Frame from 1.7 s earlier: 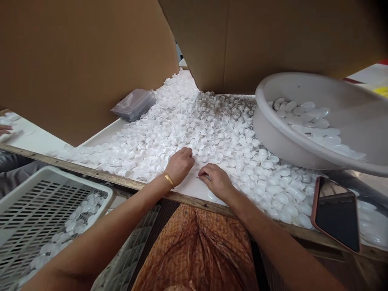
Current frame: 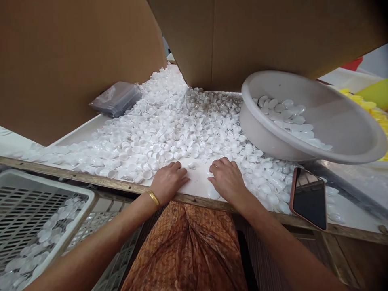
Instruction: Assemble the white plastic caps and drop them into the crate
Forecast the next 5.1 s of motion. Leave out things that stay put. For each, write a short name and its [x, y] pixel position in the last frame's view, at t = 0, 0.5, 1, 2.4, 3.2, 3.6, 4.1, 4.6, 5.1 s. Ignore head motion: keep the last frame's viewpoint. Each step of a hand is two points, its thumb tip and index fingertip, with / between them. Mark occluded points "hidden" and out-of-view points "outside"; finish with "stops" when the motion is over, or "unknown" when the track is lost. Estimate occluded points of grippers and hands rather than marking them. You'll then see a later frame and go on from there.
white plastic cap: [191, 167] [188, 169] [185, 171] [185, 178] [187, 182] [187, 181] [172, 180] hidden hidden
left hand: [186, 177]/[181, 176] [202, 167]/[202, 166] [182, 175]/[184, 168] [182, 180]/[182, 185] [184, 189]/[181, 192] [185, 189]/[181, 192] [167, 182]/[170, 184] [77, 203]/[84, 201] [164, 165]/[163, 170]
right hand: [210, 177]/[210, 174] [212, 172]/[211, 174] [205, 170]/[201, 170] [190, 181]/[187, 178] [188, 177]/[186, 180] [188, 177]/[188, 181] [189, 173]/[186, 175] [199, 163]/[195, 164] [184, 180]/[182, 175]

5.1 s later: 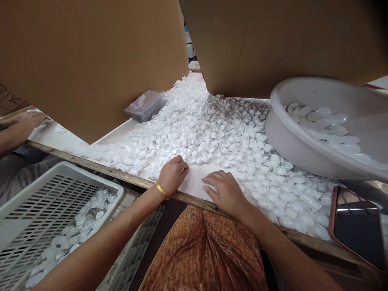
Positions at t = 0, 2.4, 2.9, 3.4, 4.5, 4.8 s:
white plastic cap: [189, 181] hidden [192, 171] hidden hidden hidden

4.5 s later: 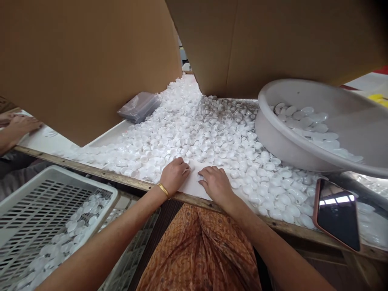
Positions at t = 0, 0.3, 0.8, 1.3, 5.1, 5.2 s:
white plastic cap: hidden [195, 164] [200, 175] [198, 172] hidden hidden
left hand: [190, 170]/[188, 170] [194, 164]/[191, 165] [198, 175]/[194, 180] [199, 178]/[195, 180] [179, 173]/[180, 175] [179, 169]/[180, 170]
right hand: [200, 181]/[199, 176] [201, 180]/[200, 175] [201, 180]/[200, 173] [204, 171]/[200, 170] unknown

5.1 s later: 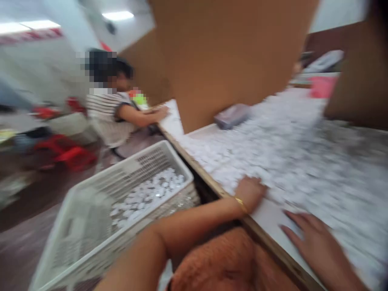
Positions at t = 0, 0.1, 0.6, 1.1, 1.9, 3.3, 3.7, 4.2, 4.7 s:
white plastic cap: hidden hidden [285, 196] [277, 202] [289, 209] hidden hidden hidden hidden
white plastic cap: hidden hidden hidden hidden hidden [318, 255] [323, 243] [292, 221] [296, 220]
left hand: [264, 195]/[261, 196] [263, 189]/[262, 191] [274, 195]/[274, 193] [281, 208]/[275, 209] [293, 218]/[285, 218] [252, 204]/[254, 200] [309, 236]/[302, 234] [291, 217]/[285, 221] [298, 225]/[286, 224]

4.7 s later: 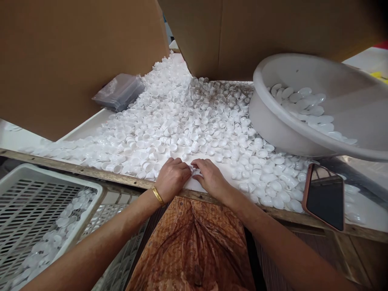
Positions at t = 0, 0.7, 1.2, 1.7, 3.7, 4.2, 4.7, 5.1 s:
white plastic cap: [194, 170] [191, 168] [191, 169] [195, 159] hidden hidden hidden hidden
handful of white plastic discs: hidden hidden hidden hidden [283, 119] [277, 115] [336, 72] [200, 159]
left hand: [192, 174]/[187, 178] [190, 171]/[192, 176] [189, 170]/[191, 170] [192, 157]/[194, 160] unknown
right hand: [197, 175]/[192, 167] [193, 165]/[191, 168] [194, 159]/[191, 164] [199, 154]/[194, 161] unknown

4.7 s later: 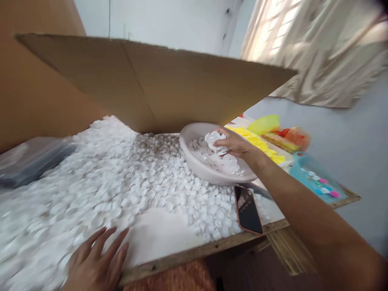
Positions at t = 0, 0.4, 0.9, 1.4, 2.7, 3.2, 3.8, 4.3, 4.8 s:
handful of white plastic discs: [215, 141] [153, 219] [143, 257] stops
white plastic cap: hidden hidden hidden hidden [121, 243] [123, 240] [124, 235] [121, 239] [128, 235]
left hand: [123, 250]/[128, 231] [122, 251]/[128, 233] [115, 249]/[125, 237] [131, 244]/[138, 239] [114, 238]/[117, 234] [120, 244]/[119, 246] [122, 240]/[121, 243] [121, 241]/[118, 246] [123, 243]/[119, 250]
right hand: [214, 145]/[210, 135] [155, 233]/[148, 215] [166, 240]/[162, 217] [154, 234]/[154, 218] [140, 244]/[138, 235] [134, 252]/[138, 243] [134, 243]/[134, 236] stops

